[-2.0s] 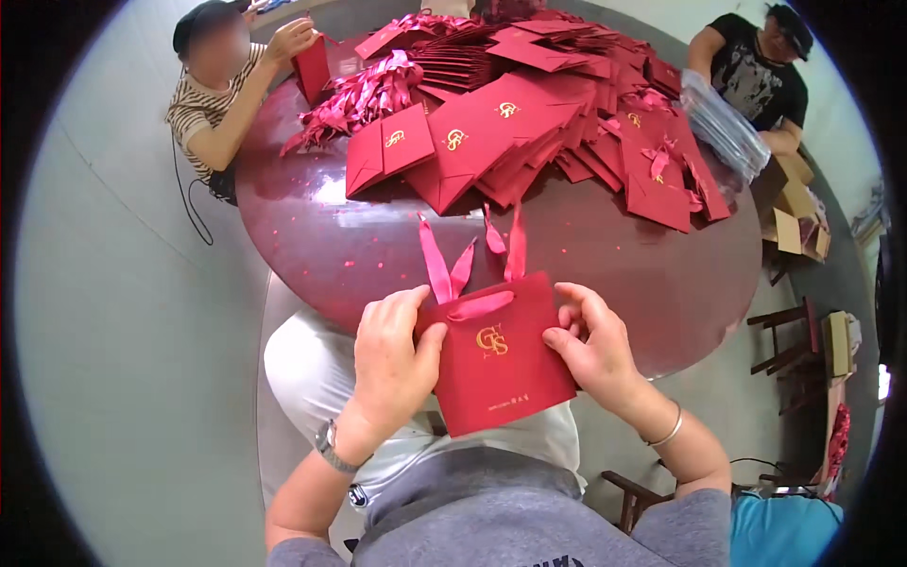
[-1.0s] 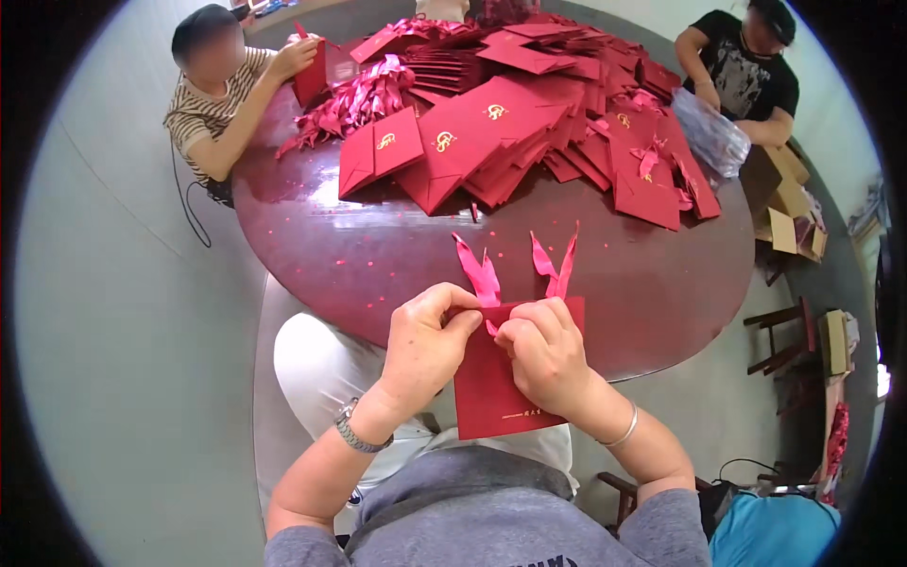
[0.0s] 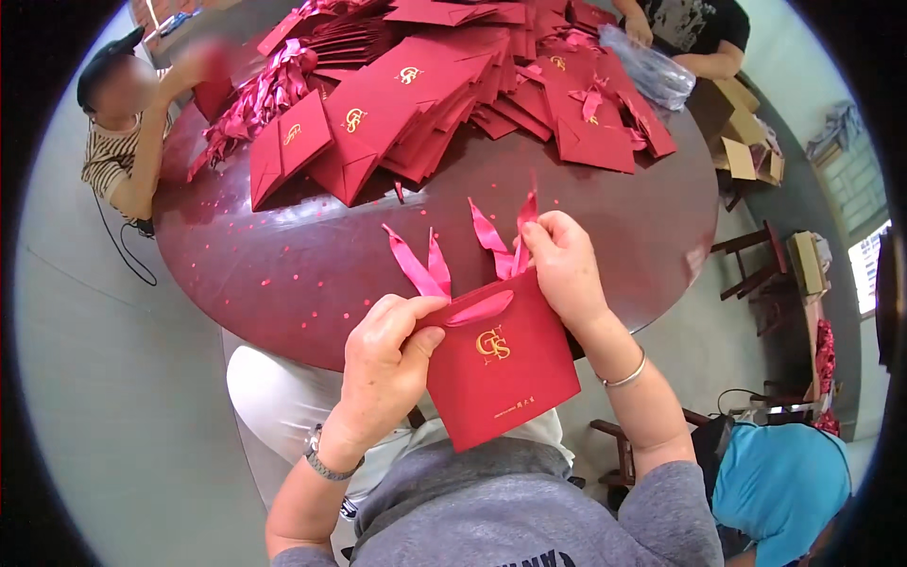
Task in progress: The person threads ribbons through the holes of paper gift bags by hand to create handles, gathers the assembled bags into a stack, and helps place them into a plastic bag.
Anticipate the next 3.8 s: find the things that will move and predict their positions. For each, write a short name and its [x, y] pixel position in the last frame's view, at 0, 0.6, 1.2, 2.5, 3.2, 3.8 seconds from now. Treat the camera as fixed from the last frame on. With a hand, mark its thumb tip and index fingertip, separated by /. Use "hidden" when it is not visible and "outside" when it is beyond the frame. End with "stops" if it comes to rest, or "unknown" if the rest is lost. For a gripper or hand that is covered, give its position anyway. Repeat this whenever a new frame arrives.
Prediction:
red gift bag with pink handles: [499, 360] [491, 383] [552, 323] [624, 113] stops
red gift bag with gold logo: [289, 146] [289, 146] [289, 146] [271, 135] [399, 270] [410, 286]
left hand: [432, 332]/[441, 302] [442, 367]/[417, 291] [451, 229]/[439, 198] [264, 205]/[255, 179] [377, 245]/[364, 209] [389, 258]/[382, 227]
right hand: [528, 222]/[522, 238] [528, 346]/[522, 321] [581, 277]/[571, 261] [558, 181]/[551, 136] [435, 238]/[433, 212] [284, 119]/[260, 116]

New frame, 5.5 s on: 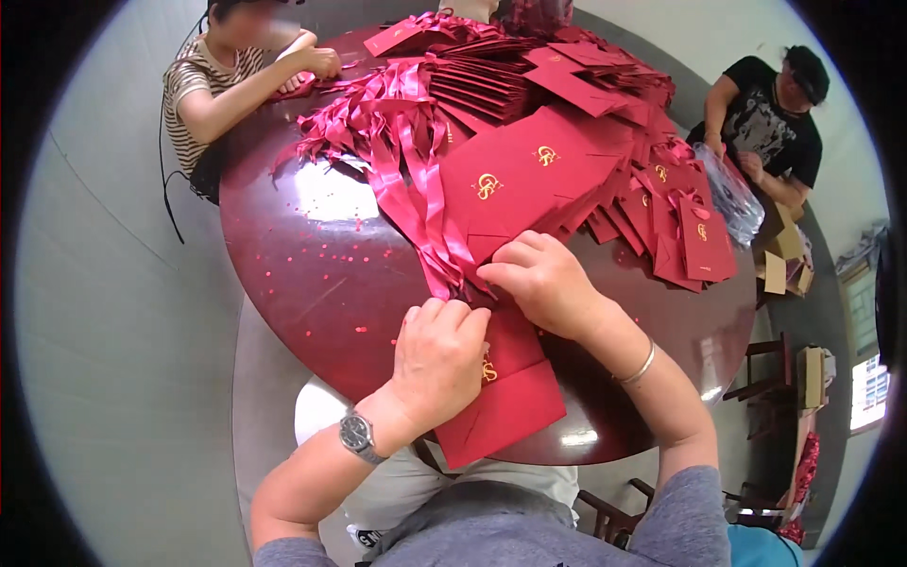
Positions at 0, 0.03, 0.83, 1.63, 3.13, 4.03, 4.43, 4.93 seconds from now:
red gift bag with gold logo: [496, 386] [495, 388] [497, 384] [493, 389] [507, 398] [498, 408] [499, 405] [503, 411]
pink satin ribbon: [442, 227] [442, 229] [564, 307] [507, 293] [504, 295] [501, 298] [504, 302] [509, 328]
left hand: [478, 347]/[484, 318] [477, 347]/[483, 318] [490, 337]/[497, 319] [486, 341]/[498, 331] [490, 345]/[498, 326] [494, 340]/[506, 332] [500, 340]/[506, 339] [462, 313]/[463, 309]
right hand: [512, 277]/[493, 265] [508, 279]/[490, 271] [656, 273]/[654, 255] [520, 347]/[525, 340] [528, 361]/[542, 341] [527, 353]/[521, 332] [526, 353]/[523, 334] [533, 342]/[531, 335]

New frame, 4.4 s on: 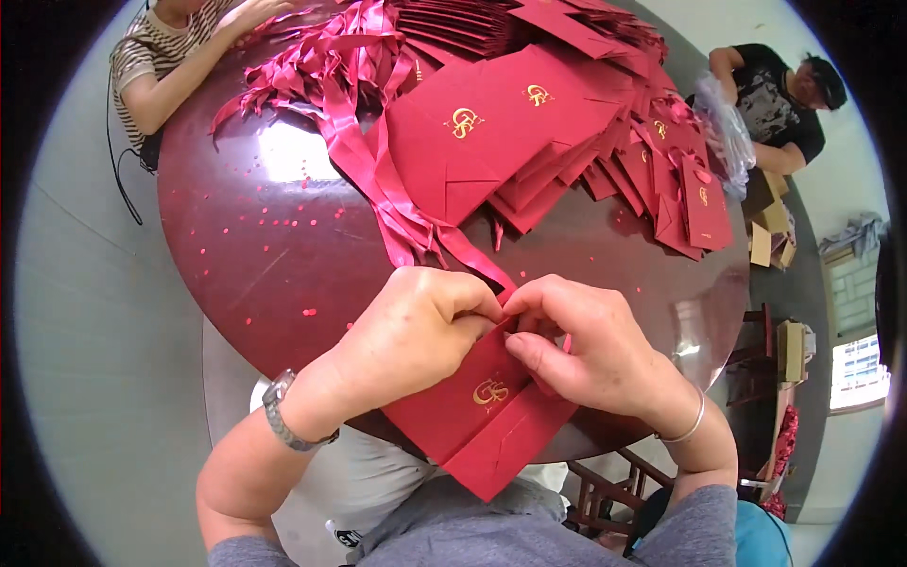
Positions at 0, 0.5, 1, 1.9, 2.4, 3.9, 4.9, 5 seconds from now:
red gift bag with gold logo: [486, 400] [491, 406] [483, 402] [481, 366] [480, 362] [544, 369] [541, 377] [544, 366]
pink satin ribbon: [489, 272] [495, 304] [493, 303] [515, 304] [518, 310] [590, 333] [556, 305] [559, 302]
left hand: [484, 320]/[493, 318] [437, 286]/[437, 281] [413, 263]/[414, 260] [393, 250]/[395, 250] [401, 232]/[403, 235] [425, 249]/[418, 204] [476, 344]/[470, 322] [471, 343]/[471, 323]
right hand: [518, 337]/[515, 313] [526, 322]/[523, 312] [528, 341]/[523, 309] [615, 341]/[604, 341] [631, 375]/[612, 352] [704, 354]/[697, 316] [528, 356]/[531, 350] [526, 351]/[531, 346]

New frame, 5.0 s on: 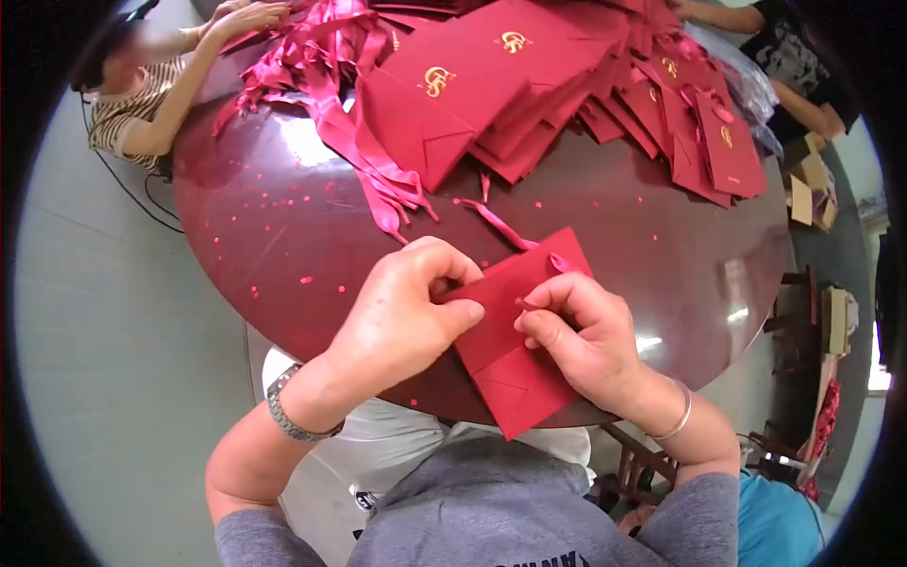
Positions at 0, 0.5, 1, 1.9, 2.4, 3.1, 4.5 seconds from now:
red gift bag with gold logo: [527, 330] [517, 340] [499, 327] [497, 328] [492, 334] [495, 334] [539, 313]
pink satin ribbon: [558, 262] [563, 273] [554, 263] [560, 269] [547, 266] [527, 260] [531, 257]
left hand: [469, 309]/[469, 288] [472, 314]/[483, 278] [464, 321]/[471, 267] [457, 314]/[469, 272] [462, 321]/[471, 273] [456, 310]/[470, 276] [467, 304]/[471, 299]
right hand: [525, 315]/[531, 309] [516, 329]/[518, 318] [508, 320]/[509, 311] [509, 325]/[510, 322] [506, 319]/[507, 314] [489, 311]/[500, 302] [485, 323]/[502, 315]

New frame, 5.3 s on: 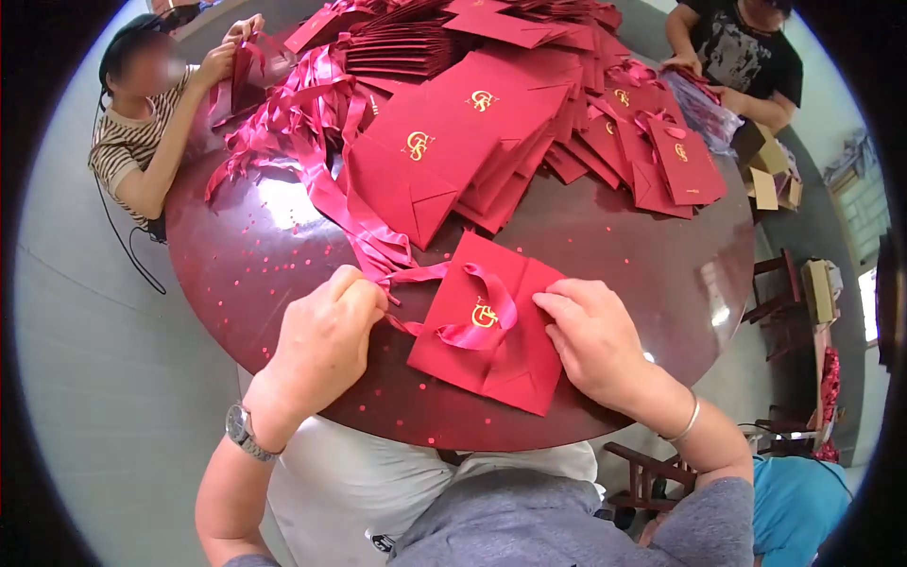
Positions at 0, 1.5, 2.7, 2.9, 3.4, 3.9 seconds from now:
pink satin ribbon: [489, 315] [495, 275] [505, 298] [501, 297] [489, 305] [484, 286]
left hand: [371, 307]/[371, 306] [418, 328]/[424, 322] [382, 318]/[378, 323] [378, 322]/[375, 329] [347, 328]/[345, 339] [425, 324]/[438, 302]
right hand: [551, 331]/[542, 292] [485, 337]/[491, 334] [521, 323]/[526, 319] [502, 294]/[531, 287] [524, 305]/[541, 296] [522, 312]/[505, 289]

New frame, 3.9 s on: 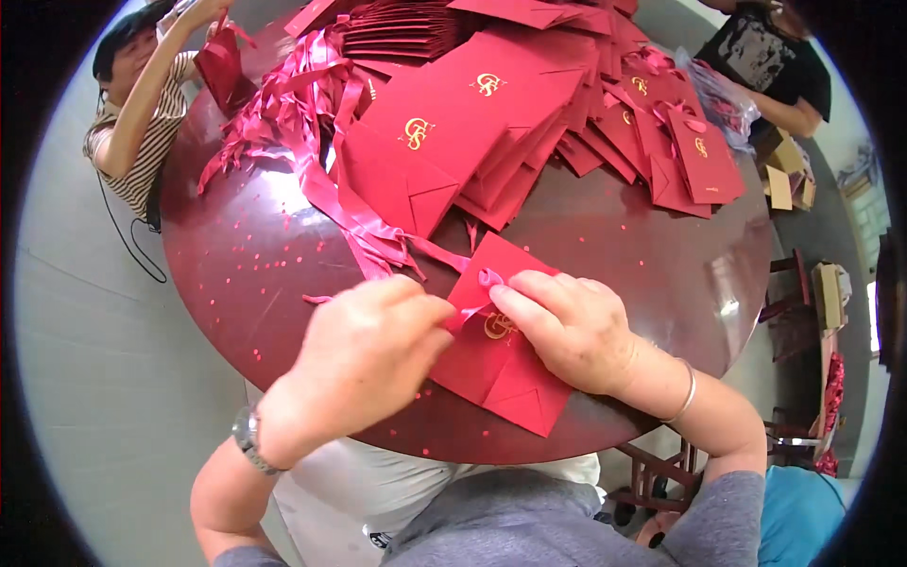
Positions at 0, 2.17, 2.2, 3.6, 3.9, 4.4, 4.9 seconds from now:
red gift bag with gold logo: [503, 335] [513, 315] [511, 318] [589, 341] stops
pink satin ribbon: [483, 291] [463, 302] [462, 305] [489, 334] [490, 354] stops
pink satin ribbon: hidden hidden hidden [345, 256] [237, 248] [383, 426] [591, 443]
left hand: [419, 331]/[433, 308] [426, 387]/[432, 352] [428, 389]/[432, 354] [338, 291]/[327, 293] [205, 320]/[207, 317] [451, 459]/[454, 449] [362, 450]/[355, 437]
right hand: [525, 317]/[507, 294] [521, 276]/[487, 251] [527, 269]/[503, 239] [590, 376]/[592, 349] [550, 363]/[543, 333] [479, 438]/[459, 420] [782, 342]/[751, 334]

